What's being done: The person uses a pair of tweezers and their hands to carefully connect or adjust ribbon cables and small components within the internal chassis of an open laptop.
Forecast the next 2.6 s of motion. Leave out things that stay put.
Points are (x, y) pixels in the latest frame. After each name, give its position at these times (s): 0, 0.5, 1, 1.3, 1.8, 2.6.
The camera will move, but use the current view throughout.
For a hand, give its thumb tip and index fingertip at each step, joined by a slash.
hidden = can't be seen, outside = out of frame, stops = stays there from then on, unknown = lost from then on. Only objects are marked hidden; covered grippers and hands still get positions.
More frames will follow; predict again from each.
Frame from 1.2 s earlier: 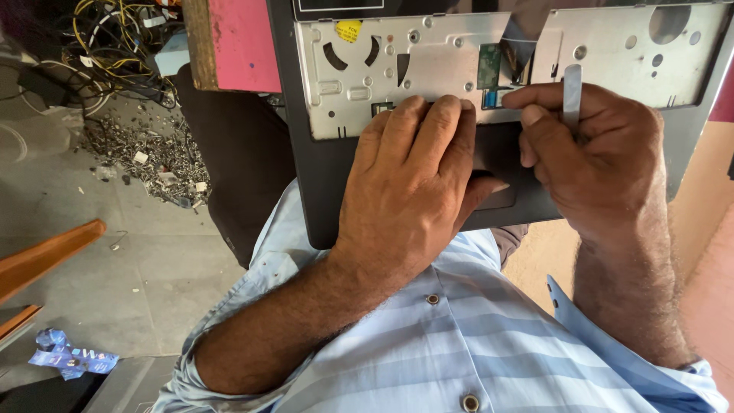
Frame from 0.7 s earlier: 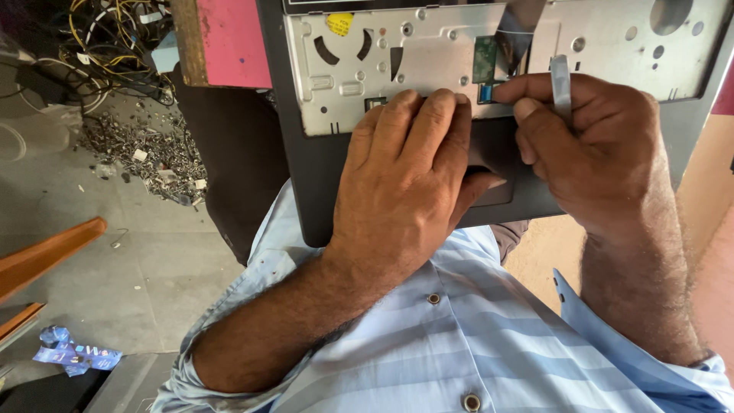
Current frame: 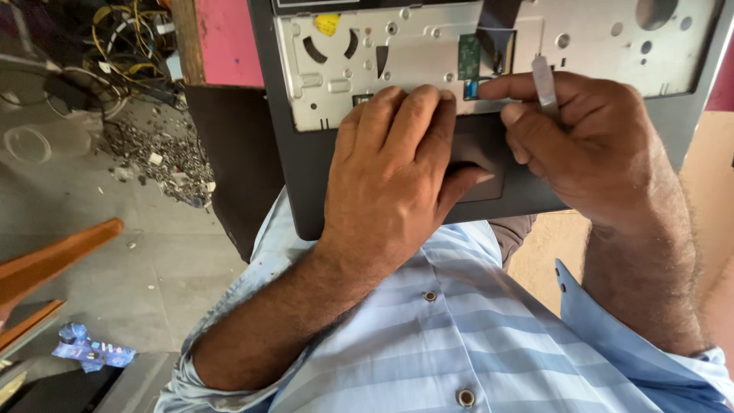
metal tweezers: (546, 89) (546, 98) (554, 91) (531, 86) (528, 89) (518, 92)
left hand: (484, 176)/(445, 98) (484, 179)/(444, 104) (482, 179)/(447, 108) (482, 180)/(447, 108) (483, 180)/(448, 106) (523, 194)/(465, 100)
right hand: (516, 113)/(494, 99) (516, 108)/(516, 86) (509, 102)/(525, 60) (504, 97)/(518, 64) (506, 90)/(520, 68) (502, 92)/(513, 76)

